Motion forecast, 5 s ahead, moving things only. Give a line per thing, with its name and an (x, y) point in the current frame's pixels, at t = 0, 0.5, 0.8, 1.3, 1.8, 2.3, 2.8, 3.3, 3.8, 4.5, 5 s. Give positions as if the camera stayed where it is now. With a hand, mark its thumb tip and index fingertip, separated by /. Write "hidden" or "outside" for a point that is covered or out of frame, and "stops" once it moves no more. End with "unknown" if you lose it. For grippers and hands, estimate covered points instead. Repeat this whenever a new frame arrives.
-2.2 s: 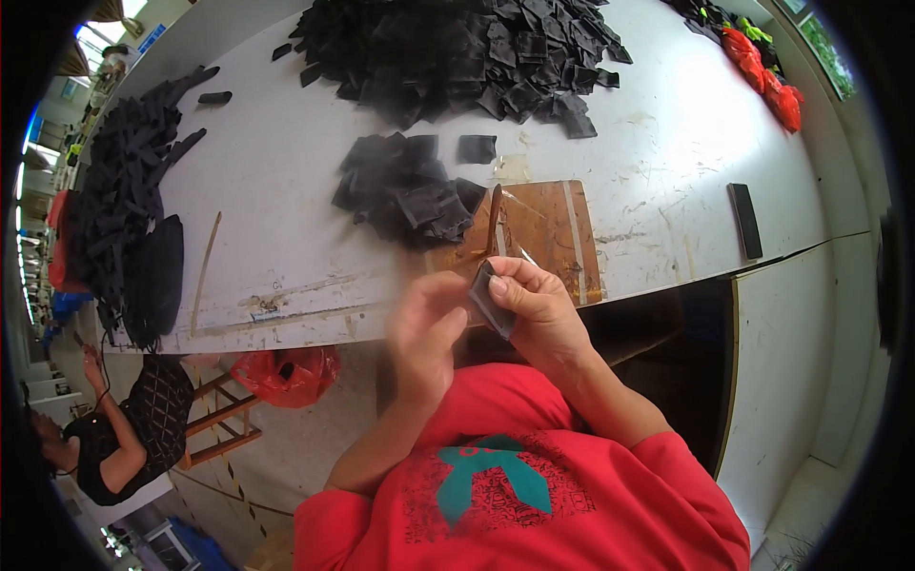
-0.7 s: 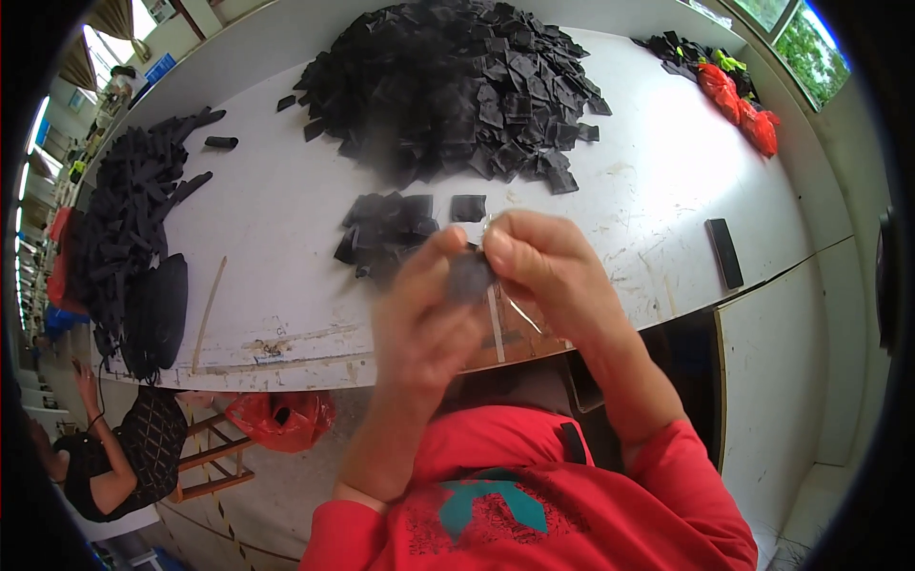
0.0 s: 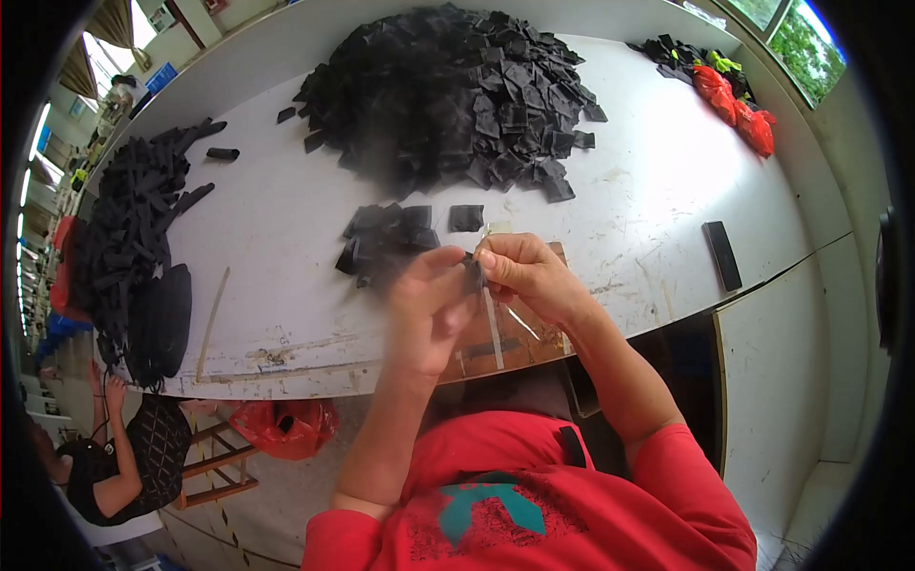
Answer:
small black fabric piece: (470, 274) (484, 271) (476, 272) (456, 273) (461, 272) (461, 272) (459, 272) (468, 271) (474, 275) (624, 292) hidden
small black fabric piece: (466, 218) (466, 218) (466, 218) (466, 218) (466, 218) (466, 218) (466, 218) (466, 218) (466, 218) (467, 218) (423, 258)
left hand: (451, 265)/(463, 249) (474, 273)/(475, 252) (480, 276)/(484, 257) (425, 274)/(432, 259) (441, 275)/(440, 260) (439, 273)/(440, 260) (457, 277)/(458, 250) (462, 276)/(467, 258) (470, 276)/(468, 262) (455, 211)/(448, 207) (412, 281)/(414, 257)
right hand: (479, 252)/(482, 280) (481, 296)/(487, 268) (477, 286)/(480, 266) (482, 284)/(482, 257) (484, 275)/(476, 264) (481, 279)/(480, 254) (481, 282)/(482, 264) (475, 281)/(476, 265) (487, 296)/(495, 261) (635, 292)/(625, 307) (538, 379)/(543, 359)

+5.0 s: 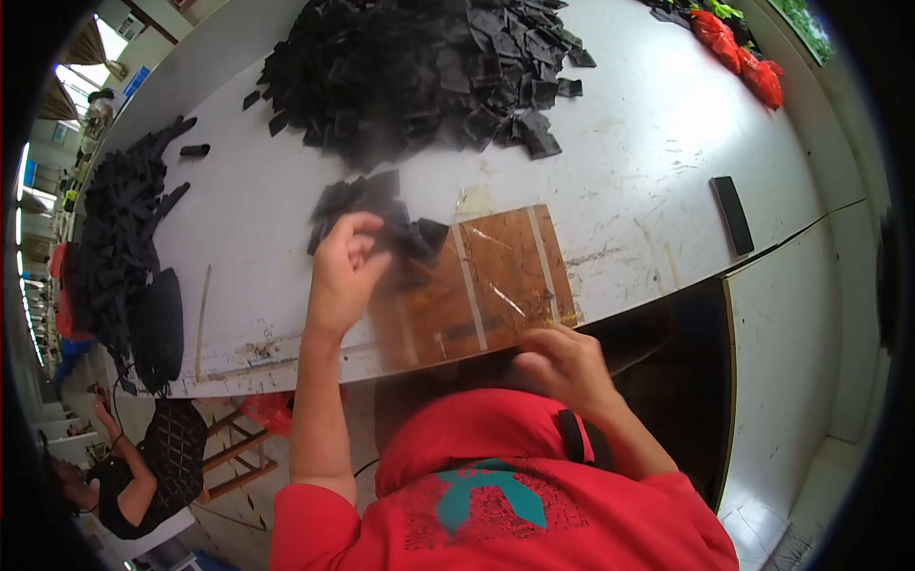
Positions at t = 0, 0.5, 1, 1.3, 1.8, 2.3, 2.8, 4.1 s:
small black fabric piece: (386, 238) (444, 322) (459, 326) (461, 314) (436, 317) (432, 263) (426, 261) (420, 261)
left hand: (379, 263)/(379, 237) (443, 337)/(435, 334) (457, 334)/(455, 332) (442, 328)/(431, 301) (402, 307)/(407, 255) (394, 254)/(403, 237) (428, 269)/(425, 239) (422, 274)/(426, 270)
right hand: (523, 363)/(529, 340) (460, 335)/(457, 320) (467, 337)/(469, 312) (477, 315)/(474, 301) (443, 273)/(461, 311) (433, 246)/(442, 273) (438, 276)/(440, 227) (453, 264)/(448, 248)

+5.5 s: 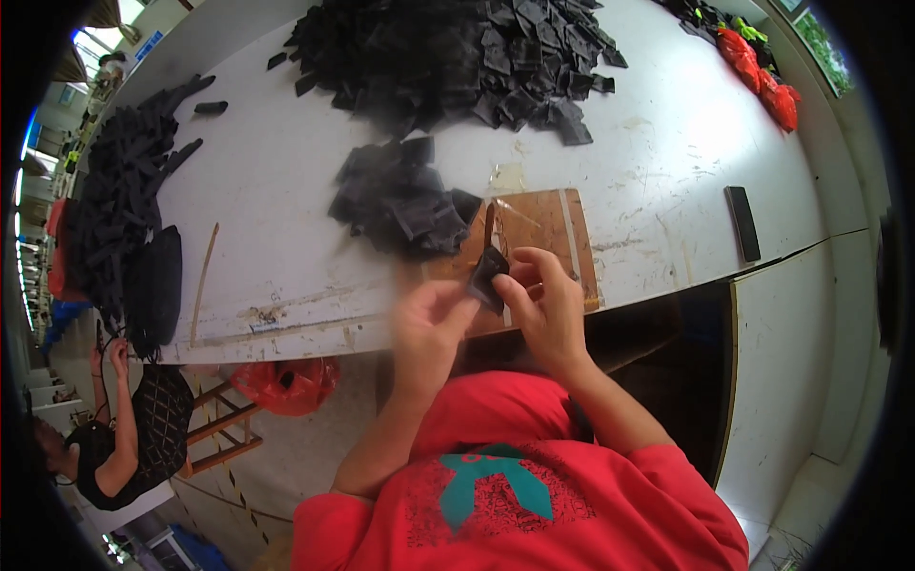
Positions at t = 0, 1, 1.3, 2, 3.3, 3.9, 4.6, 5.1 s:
small black fabric piece: (489, 278) (472, 238) (483, 226) (458, 225) (686, 178) hidden hidden hidden
left hand: (474, 296)/(471, 291) (418, 220)/(435, 192) (459, 221)/(454, 188) (406, 220)/(414, 216) (433, 391)/(434, 384) (412, 472)/(405, 463) (391, 497)/(387, 486) (404, 507)/(403, 500)
right hand: (497, 282)/(514, 261) (502, 197)/(513, 237) (490, 205)/(485, 228) (482, 241)/(491, 215) (692, 181)/(683, 196) (510, 447)/(510, 437) (515, 451)/(508, 424) (525, 444)/(526, 423)

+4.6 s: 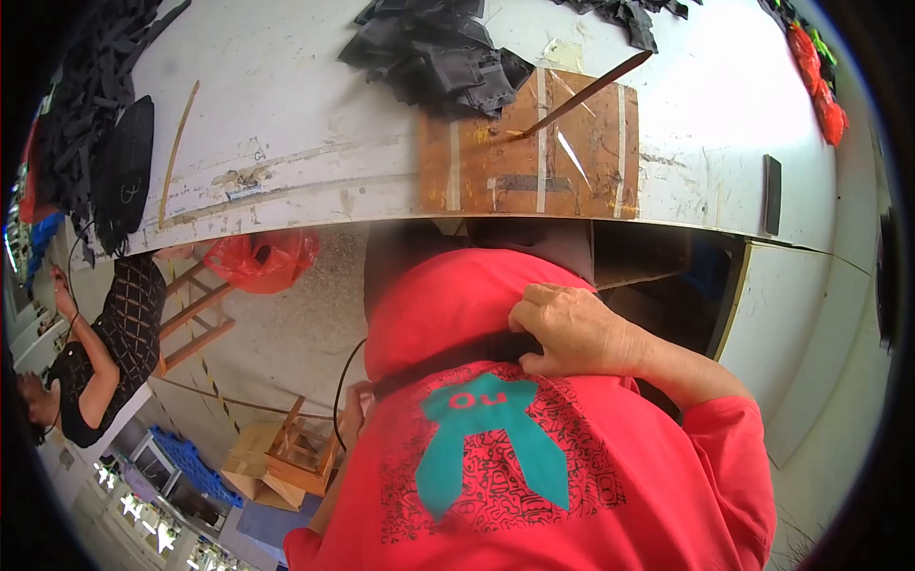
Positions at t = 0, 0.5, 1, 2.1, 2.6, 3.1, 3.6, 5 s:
black waist bag: hidden hidden hidden (323, 451) (158, 319) (247, 167) (297, 144) (251, 130)
left hand: (374, 394)/(370, 380) (385, 403)/(384, 395) (396, 412)/(396, 405) (316, 499)/(322, 498) (98, 365)/(102, 363) (138, 185)/(143, 172) (189, 131)/(192, 116) (179, 151)/(188, 165)
right hand: (529, 358)/(524, 326) (544, 353)/(544, 328) (625, 395)/(622, 398) (603, 354)/(597, 353) (601, 332)/(595, 330) (596, 333)/(590, 329) (601, 321)/(601, 311) (599, 318)/(597, 312)

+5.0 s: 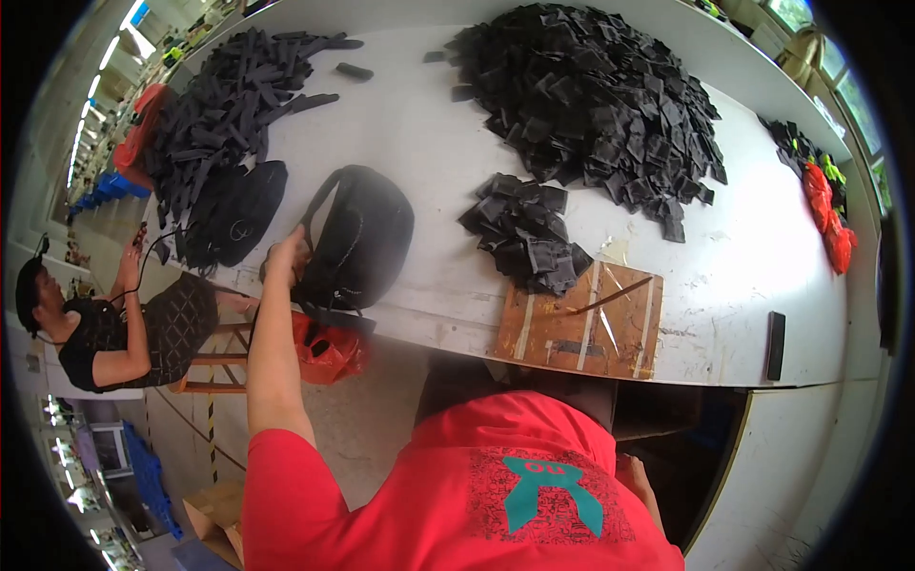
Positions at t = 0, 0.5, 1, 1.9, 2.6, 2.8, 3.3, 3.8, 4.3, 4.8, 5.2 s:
small black fabric piece: hidden hidden (503, 182) (595, 352) (592, 327) (601, 322) (620, 311) (620, 289) stops
left hand: (299, 226)/(301, 242) (318, 233)/(303, 226) (501, 190)/(485, 187) (584, 340)/(586, 327) (580, 323)/(580, 316) (582, 326)/(581, 308) (600, 293)/(607, 270) (617, 273)/(610, 237) (588, 259)/(597, 253) (587, 265)/(597, 259) (603, 281)/(607, 268)
right hand: (611, 466)/(610, 461) (630, 444)/(634, 431) (608, 431)/(610, 418) (608, 325)/(605, 325) (598, 335)/(607, 328) (615, 322)/(617, 318) (642, 298)/(633, 319) (639, 266)/(630, 258) (614, 295)/(634, 271) (627, 291)/(632, 275) (621, 291)/(629, 281)

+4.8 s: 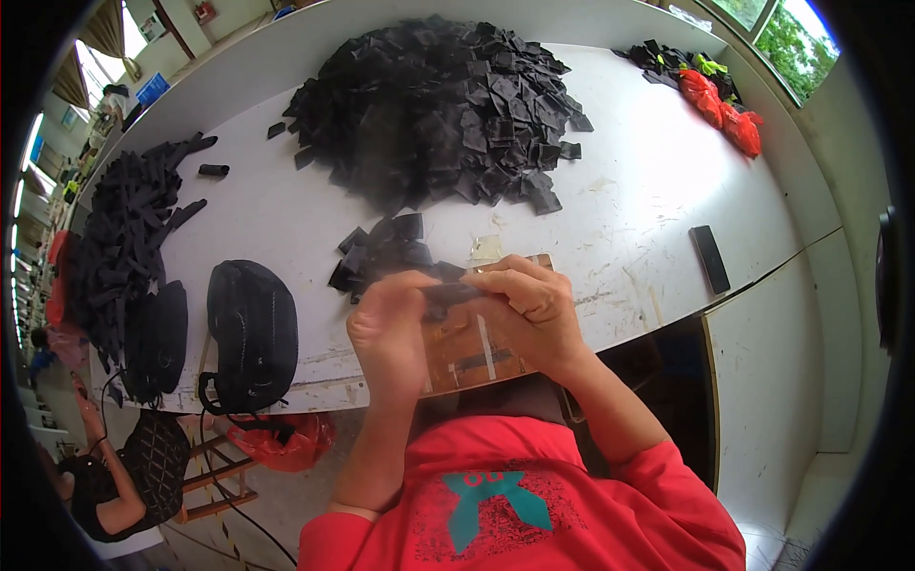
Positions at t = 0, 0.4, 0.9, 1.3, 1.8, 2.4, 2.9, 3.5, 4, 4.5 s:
small black fabric piece: (450, 294) (459, 297) (466, 292) (466, 290) (519, 271) (489, 330) (512, 342) hidden hidden hidden
small black fabric piece: hidden hidden hidden hidden hidden hidden hidden (346, 262) (468, 359) (476, 355)
left hand: (417, 294)/(423, 284) (440, 302)/(440, 287) (458, 293)/(463, 279) (461, 292)/(465, 279) (457, 321)/(438, 283) (479, 348)/(477, 344) (467, 338)/(461, 327) (337, 273)/(334, 268) (452, 386)/(442, 350) (467, 378)/(464, 373)
right hand: (475, 299)/(470, 283) (471, 301)/(473, 288) (469, 304)/(471, 291) (471, 303)/(476, 290) (535, 277)/(525, 292) (494, 357)/(502, 342) (531, 345)/(530, 340) (584, 377)/(583, 366) (480, 352)/(471, 355) (475, 382)/(483, 360)

